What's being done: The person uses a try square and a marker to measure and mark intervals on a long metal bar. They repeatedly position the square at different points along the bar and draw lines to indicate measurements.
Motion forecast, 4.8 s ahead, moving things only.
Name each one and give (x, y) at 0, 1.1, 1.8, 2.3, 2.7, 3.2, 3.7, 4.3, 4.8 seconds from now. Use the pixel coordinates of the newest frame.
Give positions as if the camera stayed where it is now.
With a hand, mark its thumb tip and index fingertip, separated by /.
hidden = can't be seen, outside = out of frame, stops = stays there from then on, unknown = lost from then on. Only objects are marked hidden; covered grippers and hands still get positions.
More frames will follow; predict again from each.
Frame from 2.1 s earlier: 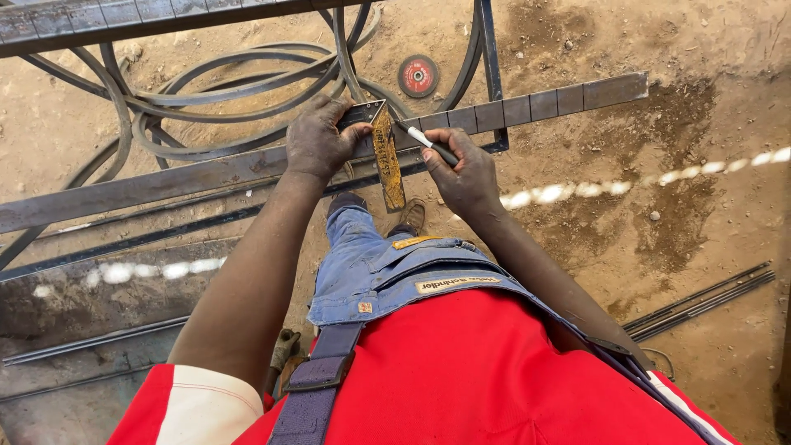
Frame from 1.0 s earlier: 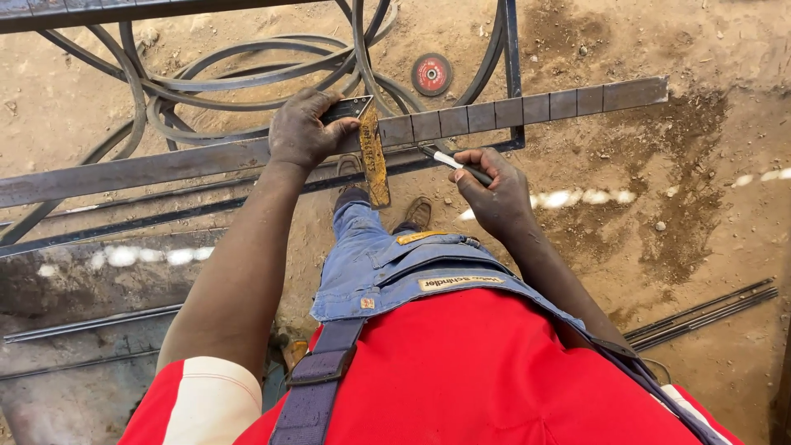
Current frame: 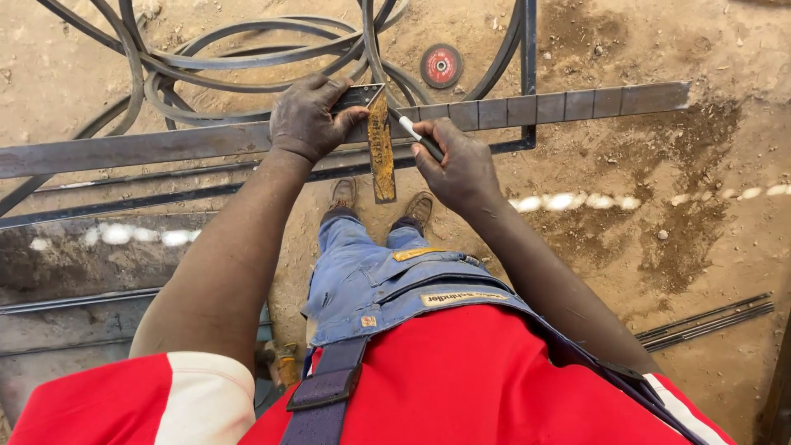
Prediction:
try square with yellow blade: (379, 136) (348, 137) (346, 138) (347, 135) (345, 130) (341, 83) (333, 81) (333, 88) (338, 101)
black and white marker: (414, 132) (402, 178) (368, 141) (456, 228) (486, 274) (603, 229) (637, 174) (667, 128) (642, 146)
left hand: (366, 111)/(348, 80) (329, 113)/(317, 82) (329, 111)/(317, 84) (336, 114)/(320, 82) (332, 110)/(305, 86) (318, 71)/(284, 81) (325, 73)/(275, 75) (321, 82)/(268, 69) (333, 105)/(282, 97)
right hand: (418, 148)/(417, 133) (404, 187)/(407, 171) (366, 152)/(369, 135) (453, 242)/(462, 226) (482, 283)/(493, 268) (599, 234)/(611, 223) (627, 177)/(624, 177) (652, 104)/(671, 106) (646, 113)/(670, 108)

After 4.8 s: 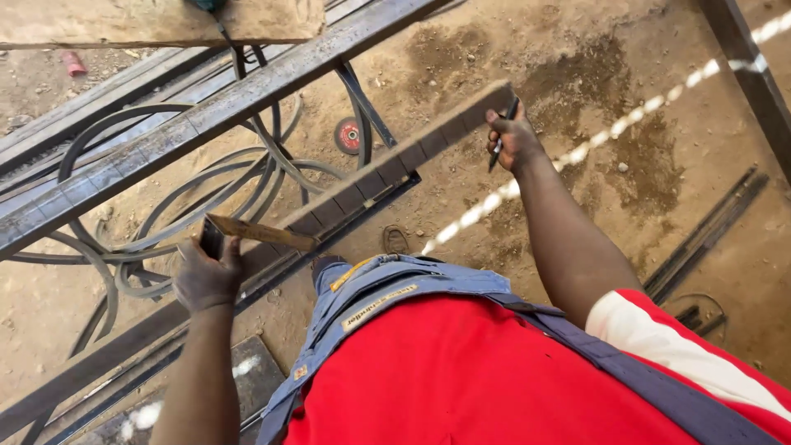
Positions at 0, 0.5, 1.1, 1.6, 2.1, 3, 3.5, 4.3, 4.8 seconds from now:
try square with yellow blade: (245, 230) (247, 225) (247, 217) (245, 216) (245, 215) (245, 214) (246, 215) (234, 264) (268, 263)
black and white marker: (502, 136) (490, 145) (472, 163) (468, 167) (469, 168) (466, 174) (467, 176) (466, 172) (473, 172)
left hand: (239, 237)/(199, 251) (232, 230)/(199, 245) (233, 223)/(203, 239) (227, 230)/(202, 238) (226, 229)/(204, 239) (223, 229)/(203, 238) (225, 230)/(204, 239) (225, 264)/(214, 262) (253, 286)/(230, 280)
right hand: (486, 112)/(503, 99) (482, 140)/(482, 141) (473, 161)/(467, 160) (468, 167)/(465, 167) (470, 169)/(467, 169) (469, 178)/(463, 176) (473, 177)/(466, 175) stops

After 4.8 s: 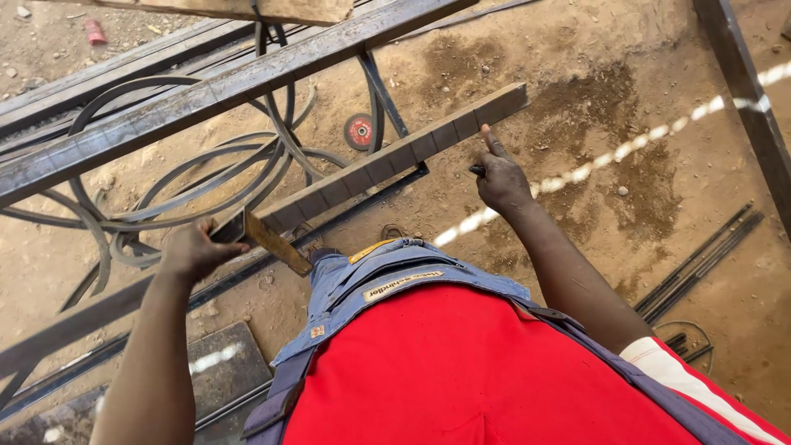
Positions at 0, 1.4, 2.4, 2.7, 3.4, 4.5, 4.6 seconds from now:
try square with yellow blade: (267, 237) (459, 147) (475, 140) (480, 139) (476, 138) (456, 151) (455, 151)
black and white marker: (478, 171) (553, 198) (566, 163) (569, 154) (520, 117) (544, 157) (543, 157)
long marked metal bar: (269, 222) (286, 233) (314, 204) stops
left hand: (250, 258)/(227, 249) (439, 121)/(425, 119) (467, 117)/(444, 103) (475, 117)/(447, 106) (468, 118)/(444, 104) (445, 129)/(424, 115) (443, 130)/(425, 115)
right hand: (477, 174)/(475, 171) (540, 193)/(538, 185) (564, 165)/(559, 161) (565, 161)/(565, 152) (523, 121)/(516, 113) (547, 163)/(538, 156) (547, 162)/(537, 154)

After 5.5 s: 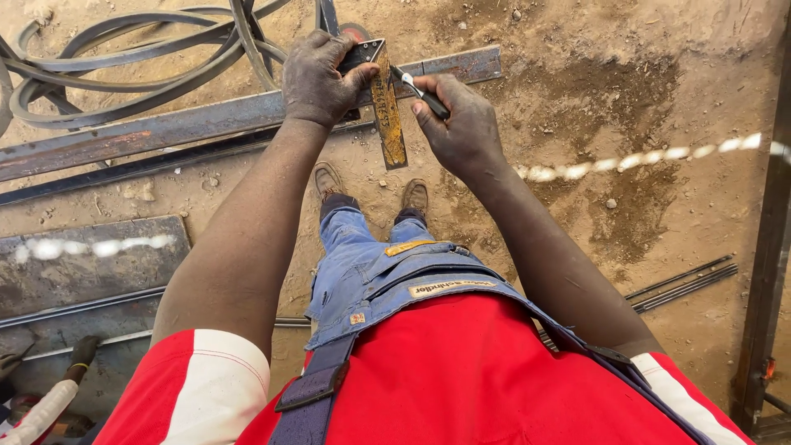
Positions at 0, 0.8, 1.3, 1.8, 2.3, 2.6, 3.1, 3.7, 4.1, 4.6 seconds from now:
try square with yellow blade: (384, 99) (356, 106) (356, 105) (355, 105) (327, 110) (323, 112) (324, 111) (320, 110) (291, 117) (288, 119)
black and white marker: (419, 91) (443, 148) (400, 110) (396, 152) (418, 158) (408, 155) (361, 114) (361, 153) (376, 160) (354, 149)
left hand: (380, 67)/(354, 45) (345, 75)/(322, 46) (344, 73)/(321, 46) (344, 74)/(320, 44) (314, 81)/(289, 50) (315, 80)/(291, 55) (313, 81)/(289, 56) (309, 82)/(284, 51) (277, 84)/(257, 62) (272, 83)/(250, 68)
right hand: (419, 103)/(413, 88) (444, 160)/(438, 143) (402, 122)/(400, 106) (398, 158)/(395, 147) (419, 170)/(415, 157) (411, 167)/(405, 153) (363, 127)/(359, 115) (364, 160)/(363, 155) (377, 171)/(374, 156) (357, 164)/(352, 147)

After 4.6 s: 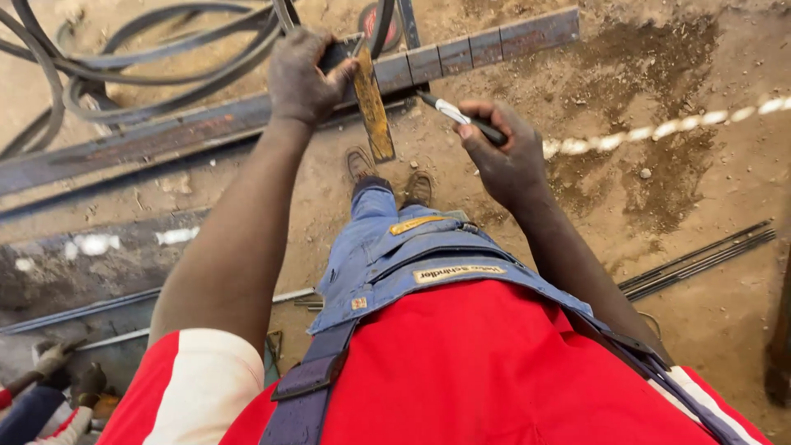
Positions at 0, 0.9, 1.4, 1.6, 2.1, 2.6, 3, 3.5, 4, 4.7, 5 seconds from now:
try square with yellow blade: (368, 95) (371, 94) (370, 95) (371, 97) (337, 106) stops
black and white marker: (461, 117) (423, 96) (408, 105) (429, 137) (460, 170) (435, 163) (418, 151) (361, 99) (421, 167) (347, 101) (370, 144)
left hand: (356, 60)/(334, 45) (360, 60)/(337, 43) (362, 62)/(335, 44) (361, 63)/(337, 45) (327, 73)/(301, 50) stops
right hand: (465, 131)/(459, 116) (425, 109)/(423, 96) (413, 114)/(410, 115) (430, 145)/(428, 140) (462, 181)/(460, 168) (437, 174)/(433, 161) (419, 163)/(416, 152) (365, 113)/(357, 95) (424, 180)/(421, 165) (348, 114)/(348, 99) (370, 150)/(372, 141)

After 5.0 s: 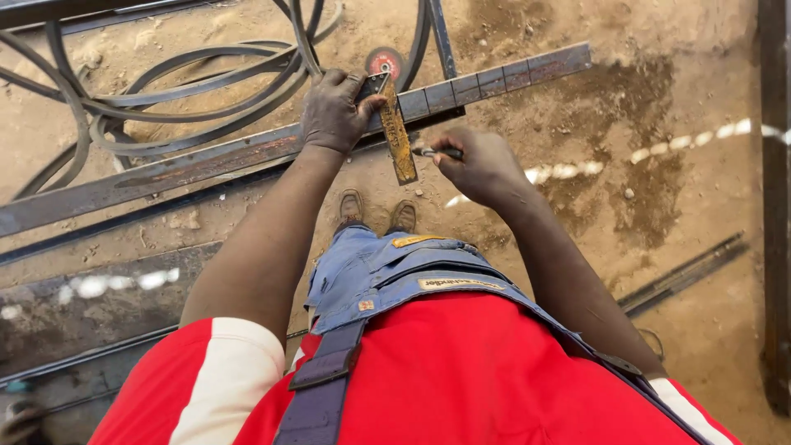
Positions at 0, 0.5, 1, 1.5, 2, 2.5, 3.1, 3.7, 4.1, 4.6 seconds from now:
try square with yellow blade: (392, 121) (364, 132) (366, 131) (367, 132) (366, 132) (367, 130) (340, 138) (340, 138) (339, 139) (319, 142)
black and white marker: (436, 152) (504, 205) (487, 201) (437, 152) (399, 119) (439, 172) (458, 189) (392, 138) (365, 136) (406, 214)
left hand: (385, 97)/(364, 72) (352, 106)/(334, 83) (354, 103)/(336, 81) (355, 104)/(336, 83) (354, 104)/(337, 82) (354, 102)/(337, 81) (328, 112)/(308, 87) (328, 111)/(307, 89) (327, 113)/(306, 88) (306, 117)/(289, 96)
right hand: (439, 156)/(435, 150) (505, 214)/(501, 203) (488, 210)/(484, 199) (438, 161)/(435, 158) (405, 133)/(400, 117) (442, 181)/(436, 180) (459, 201)/(455, 190) (396, 150)/(391, 139) (369, 148)/(364, 140) (404, 226)/(404, 214)

